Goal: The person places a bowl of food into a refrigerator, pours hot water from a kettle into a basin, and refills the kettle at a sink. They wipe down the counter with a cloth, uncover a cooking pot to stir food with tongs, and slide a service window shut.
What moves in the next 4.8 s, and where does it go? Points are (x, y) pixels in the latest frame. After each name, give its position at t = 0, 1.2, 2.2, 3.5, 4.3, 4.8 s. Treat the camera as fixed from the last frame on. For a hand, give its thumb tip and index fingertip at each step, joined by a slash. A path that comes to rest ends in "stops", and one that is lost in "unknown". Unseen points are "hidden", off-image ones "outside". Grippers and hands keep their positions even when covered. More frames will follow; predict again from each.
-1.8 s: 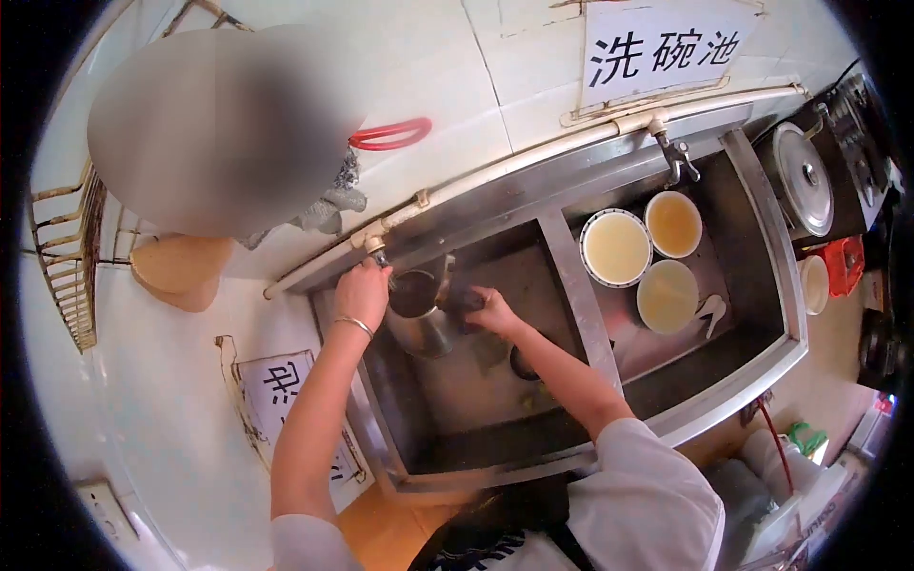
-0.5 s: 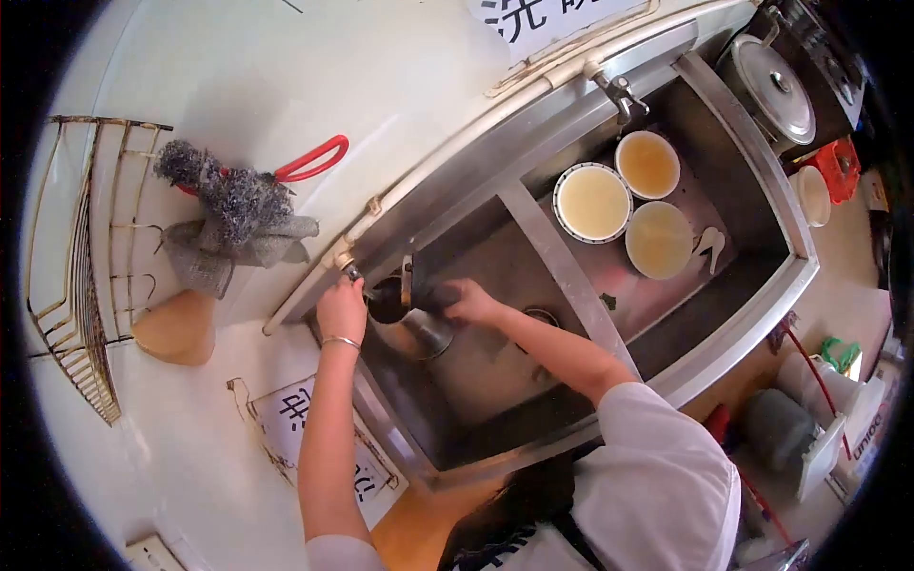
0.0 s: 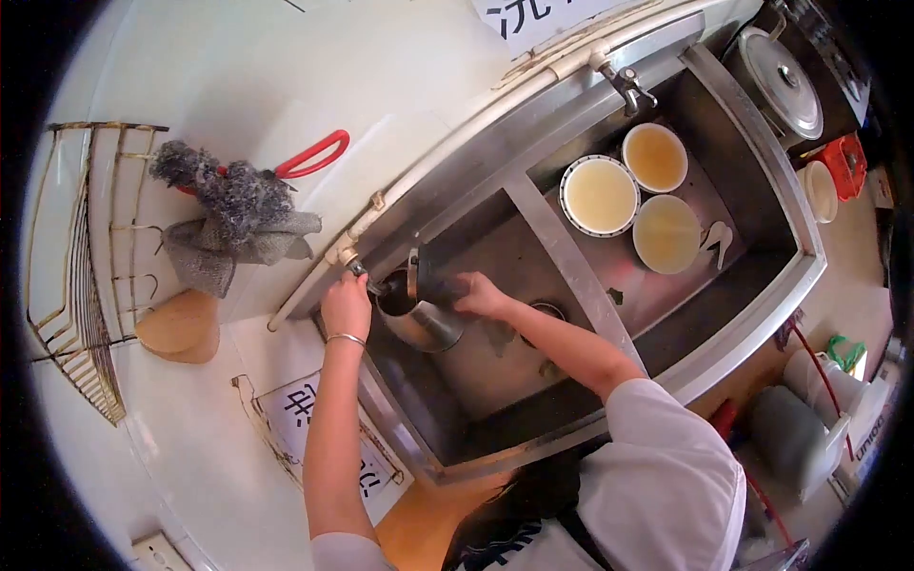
steel electric kettle: (420, 307) (418, 307) (420, 306) (423, 306) (475, 367) (577, 452)
metal tap handle: (356, 266) (349, 265) (346, 268) (339, 273) (333, 306) (345, 328)
left hand: (363, 275)/(353, 287) (363, 276)/(353, 285) (357, 272)/(353, 304) (361, 288)/(348, 289) (361, 290)/(344, 290) (371, 293)/(346, 287)
right hand: (454, 307)/(445, 287) (456, 303)/(447, 288) (457, 301)/(452, 291) (464, 310)/(459, 299) (537, 385)/(530, 365) (622, 487)/(629, 466)

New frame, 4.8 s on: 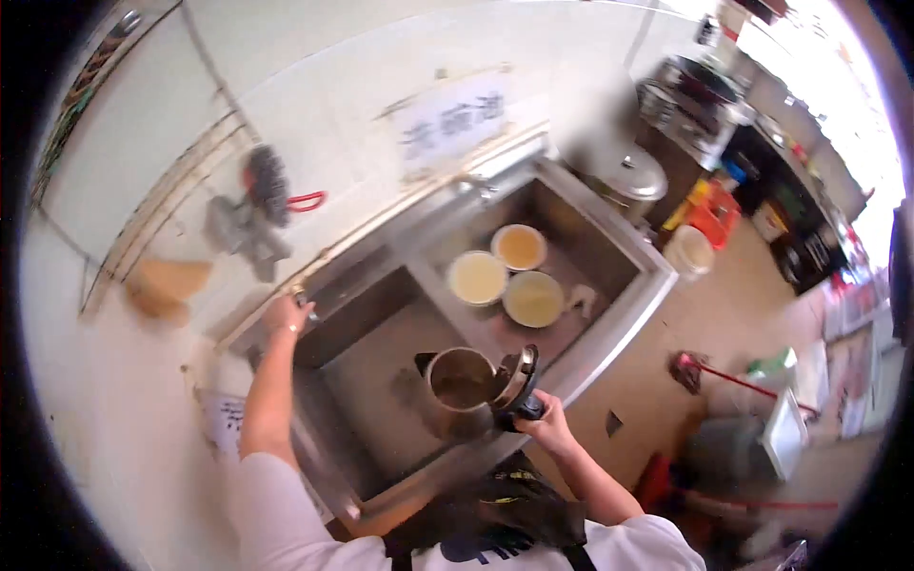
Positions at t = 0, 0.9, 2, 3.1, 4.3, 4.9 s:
steel electric kettle: (464, 390) (752, 354) (817, 237) (799, 154) (763, 54) (754, 51)
metal tap handle: (301, 298) (794, 293) hidden hidden hidden hidden
left hand: (314, 302)/(296, 300) (794, 312)/(793, 296) (827, 215)/(819, 219) (805, 140)/(796, 139) (742, 89)/(736, 89) (734, 88)/(729, 90)
right hand: (516, 422)/(514, 399) (779, 384)/(782, 377) (831, 248)/(832, 247) (810, 159)/(811, 158) (770, 54)/(771, 55) (761, 50)/(762, 51)

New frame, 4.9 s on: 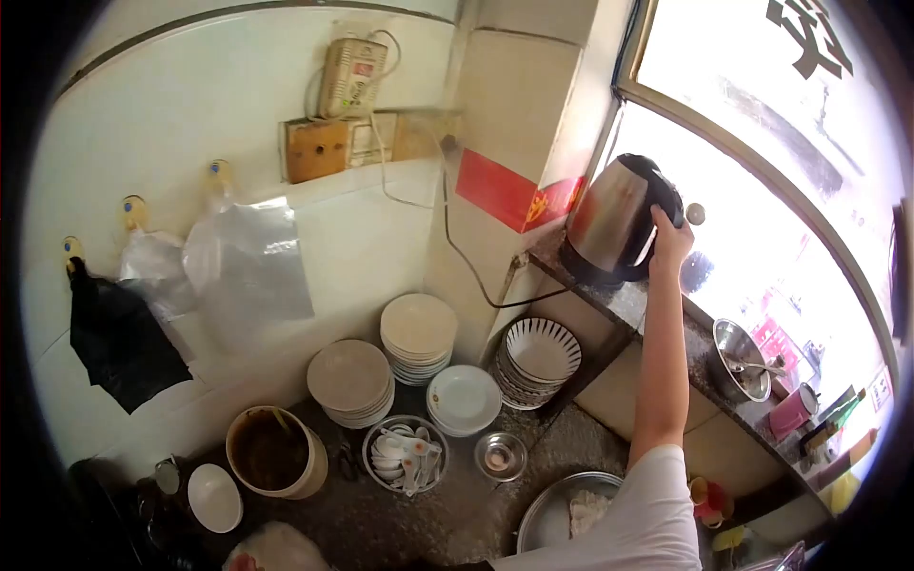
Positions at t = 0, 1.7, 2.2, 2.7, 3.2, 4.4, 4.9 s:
stained beige rag: (588, 511) (608, 530) (614, 540) (614, 540) (621, 535) outside outside
left hand: (248, 566)/(244, 556) outside outside outside (629, 567)/(636, 554) outside outside
right hand: (657, 210)/(661, 211) outside outside unknown

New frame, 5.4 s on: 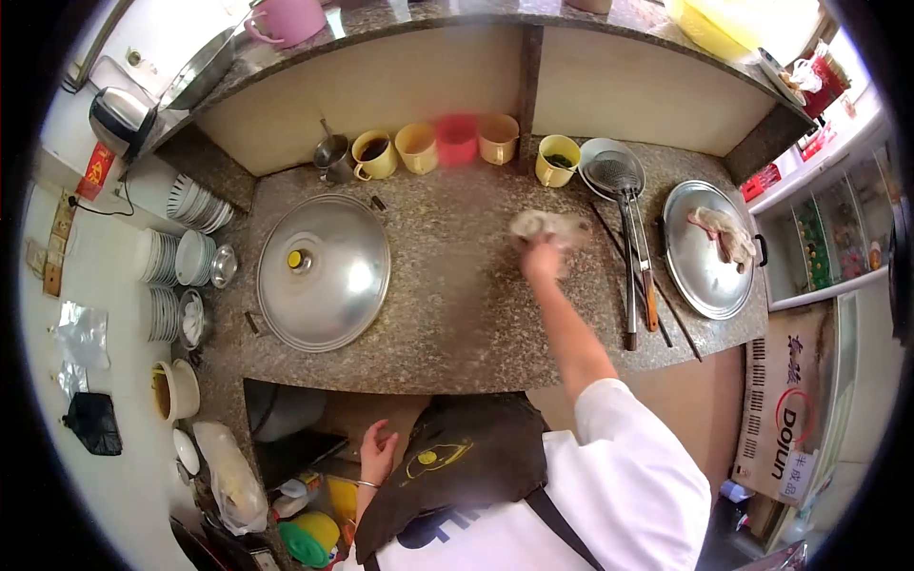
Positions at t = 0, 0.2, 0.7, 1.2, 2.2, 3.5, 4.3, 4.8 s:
stained beige rag: (550, 228) (442, 280) (583, 317) (436, 350) (541, 370) (659, 333) (660, 345) (660, 345)
beige cloth with pink edge: (723, 234) (723, 234) (723, 234) (723, 234) (723, 234) (723, 234) (746, 217) (722, 241)
left hand: (395, 437)/(385, 422) (390, 435)/(381, 420) (374, 431)/(366, 417) (402, 398)/(396, 375) (498, 376)/(502, 351) (620, 343)/(614, 331) (569, 372)/(564, 369) (722, 300)/(714, 263)
right hand: (529, 250)/(536, 239) (456, 315)/(453, 296) (593, 329)/(596, 314) (458, 374)/(447, 358) (598, 526)/(599, 522) (711, 367)/(707, 363) (782, 209)/(782, 205) (794, 213)/(785, 210)

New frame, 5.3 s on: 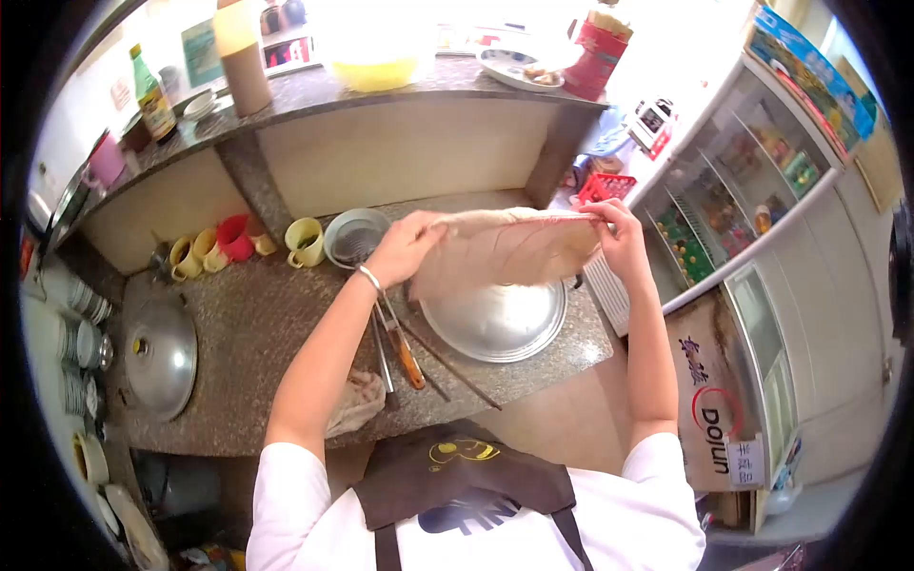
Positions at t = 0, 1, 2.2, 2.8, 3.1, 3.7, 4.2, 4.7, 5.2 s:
beige cloth with pink edge: (503, 248) (492, 282) (492, 282) (492, 282) (492, 282) (492, 282) (493, 282) (343, 285) (241, 418)
large domed steel pot lid: (494, 305) (494, 305) (494, 305) (494, 305) (494, 305) (494, 305) (503, 289) (367, 285) (256, 413)
wire skimmer with wooden handle: (387, 311) (387, 311) (387, 311) (387, 311) (386, 301) (521, 280) (653, 320) (540, 288) (518, 295)
long dark chopstick: (451, 370) (440, 362) hidden (408, 348) stops
left hand: (441, 234)/(446, 227) (358, 419)/(345, 406) (403, 462)/(394, 453) (398, 376)/(391, 368) (411, 348)/(405, 345) (516, 377)/(518, 357) (519, 274)/(513, 254) (363, 269)/(347, 241) (233, 416)/(212, 401)
right hand: (596, 226)/(585, 214) (482, 407)/(487, 396) (454, 410)/(455, 395) (449, 436)/(453, 422) (491, 453)/(497, 444) (531, 392)/(546, 373) (623, 395)/(632, 385) (555, 336)/(556, 317) (539, 324)/(538, 317)

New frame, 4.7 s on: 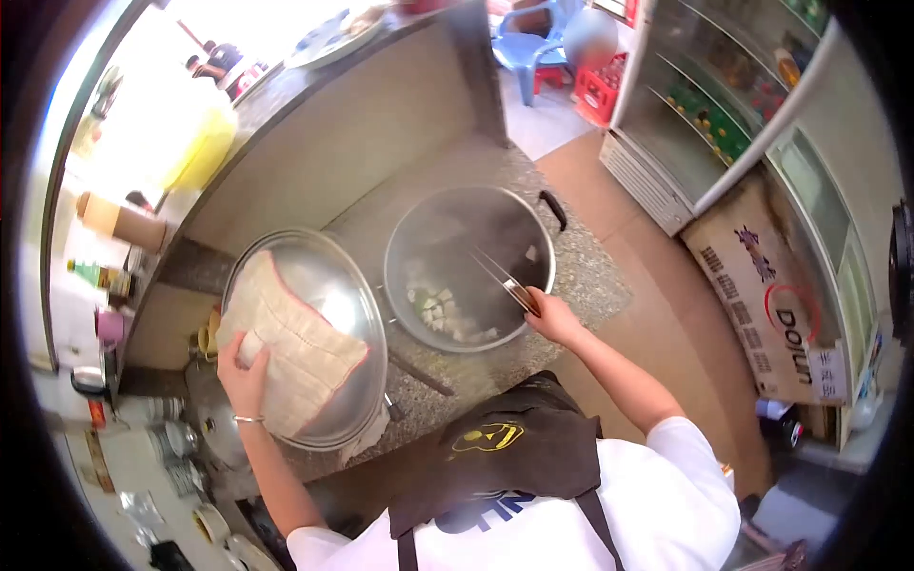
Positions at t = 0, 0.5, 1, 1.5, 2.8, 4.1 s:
beige cloth with pink edge: (286, 347) (272, 464) (278, 463) (274, 454) (267, 451) (469, 270)
large domed steel pot lid: (303, 340) (284, 456) (289, 455) (286, 445) (283, 445) (478, 278)
wire skimmer with wooden handle: (490, 267) (483, 274) (474, 324) (459, 296) (424, 291) (349, 322)
left hand: (264, 352)/(244, 335) (256, 473)/(241, 466) (263, 475)/(247, 467) (261, 468)/(245, 458) (261, 461)/(246, 447) (467, 268)/(461, 245)
right hand: (531, 315)/(530, 289) (515, 299)/(516, 289) (499, 331)/(502, 340) (488, 338)/(488, 318) (463, 384)/(464, 348) (670, 466)/(670, 464)

